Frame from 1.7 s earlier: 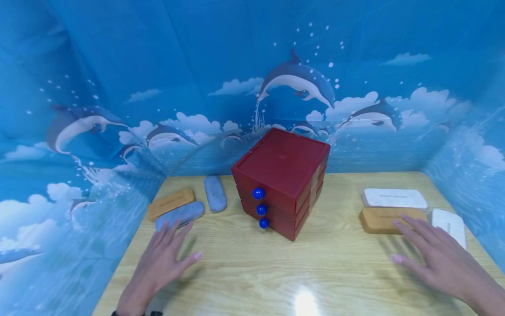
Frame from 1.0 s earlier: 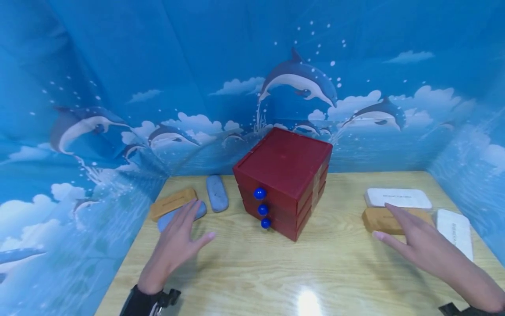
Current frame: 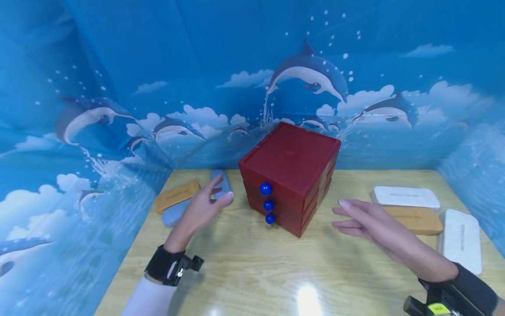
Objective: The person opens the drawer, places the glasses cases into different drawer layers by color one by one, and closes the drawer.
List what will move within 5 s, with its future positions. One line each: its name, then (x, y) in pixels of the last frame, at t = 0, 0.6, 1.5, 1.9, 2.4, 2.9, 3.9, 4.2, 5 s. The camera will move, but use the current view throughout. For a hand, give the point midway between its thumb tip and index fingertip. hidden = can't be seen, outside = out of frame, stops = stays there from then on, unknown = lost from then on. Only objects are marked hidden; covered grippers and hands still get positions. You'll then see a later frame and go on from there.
red drawer with blue knob: (270, 184) (270, 184) (270, 184) (270, 186) (272, 185) (275, 186) (282, 187) (284, 187) (288, 187)
left hand: (226, 184) (241, 161) (254, 161) (256, 167) (257, 167) (256, 170) (259, 172) (260, 173) (263, 174)
right hand: (342, 202) (321, 193) (305, 188) (305, 189) (306, 188) (309, 185) (315, 181) (316, 179) (319, 176)

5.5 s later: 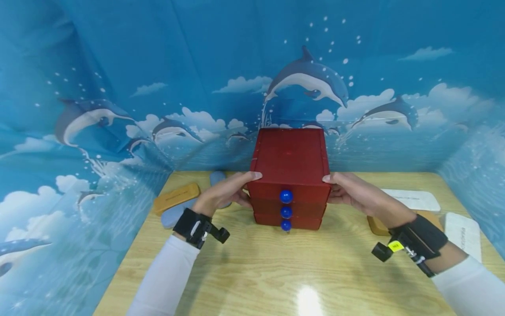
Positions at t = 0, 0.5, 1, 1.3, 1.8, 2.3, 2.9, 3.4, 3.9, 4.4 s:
right hand: (318, 180) (320, 178) (321, 176) (322, 175) (323, 175) (322, 175) (322, 175) (322, 175) (324, 175) (331, 207)

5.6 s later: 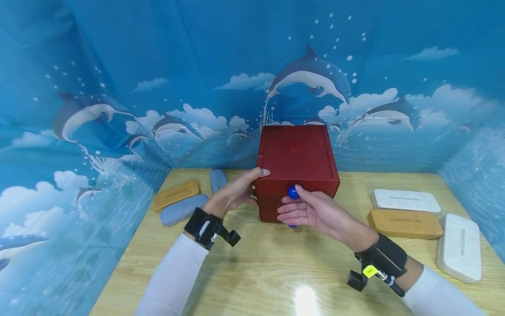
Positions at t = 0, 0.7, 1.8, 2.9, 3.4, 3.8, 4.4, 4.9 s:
red drawer with blue knob: (295, 187) (295, 190) (295, 197) (296, 202) (296, 203) (296, 205) (295, 209) (295, 211)
right hand: (289, 195) (289, 200) (289, 213) (288, 225) (288, 230) (288, 235) (288, 243) (288, 250)

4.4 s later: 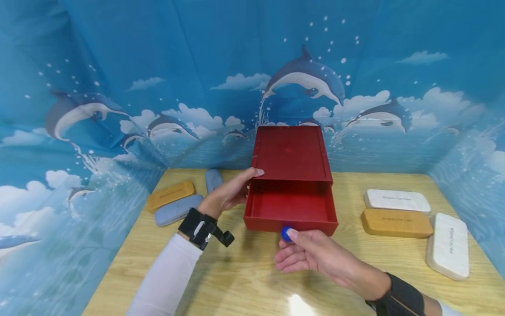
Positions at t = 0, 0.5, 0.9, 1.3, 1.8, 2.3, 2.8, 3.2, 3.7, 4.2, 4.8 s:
red drawer with blue knob: (290, 208) (290, 211) (290, 212) (290, 214) (290, 215) (290, 217) (292, 216) (293, 218) stops
right hand: (283, 242) (283, 249) (283, 254) (283, 257) (283, 262) (282, 263) (285, 264) (285, 266) (286, 270) (287, 277) (305, 289)

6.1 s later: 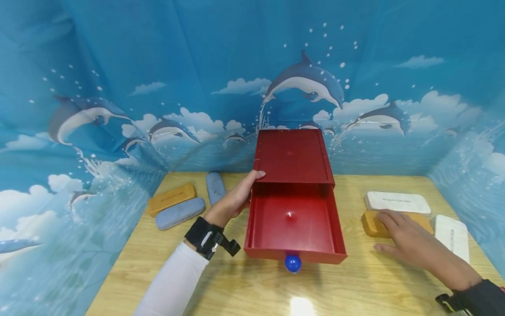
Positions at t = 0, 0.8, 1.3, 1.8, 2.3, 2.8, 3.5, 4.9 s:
yellow glasses case: (398, 225) (397, 225) (397, 225) (397, 224) (394, 221) (395, 212) (386, 193) (290, 193)
right hand: (373, 231) (385, 226) (379, 223) (377, 222) (373, 219) (379, 213) (370, 193) (276, 197)

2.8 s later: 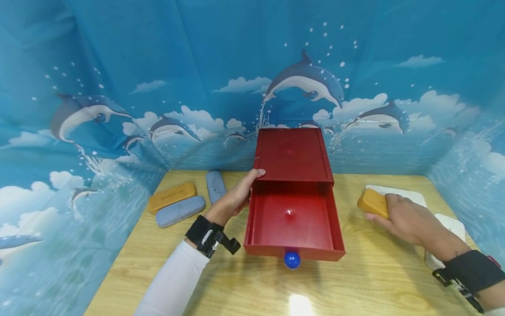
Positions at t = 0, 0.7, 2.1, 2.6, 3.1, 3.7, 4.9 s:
yellow glasses case: (393, 210) (384, 191) (291, 191) (290, 201) stops
right hand: (378, 211) (368, 191) (276, 195) (276, 207) (275, 213) (275, 209) (289, 208)

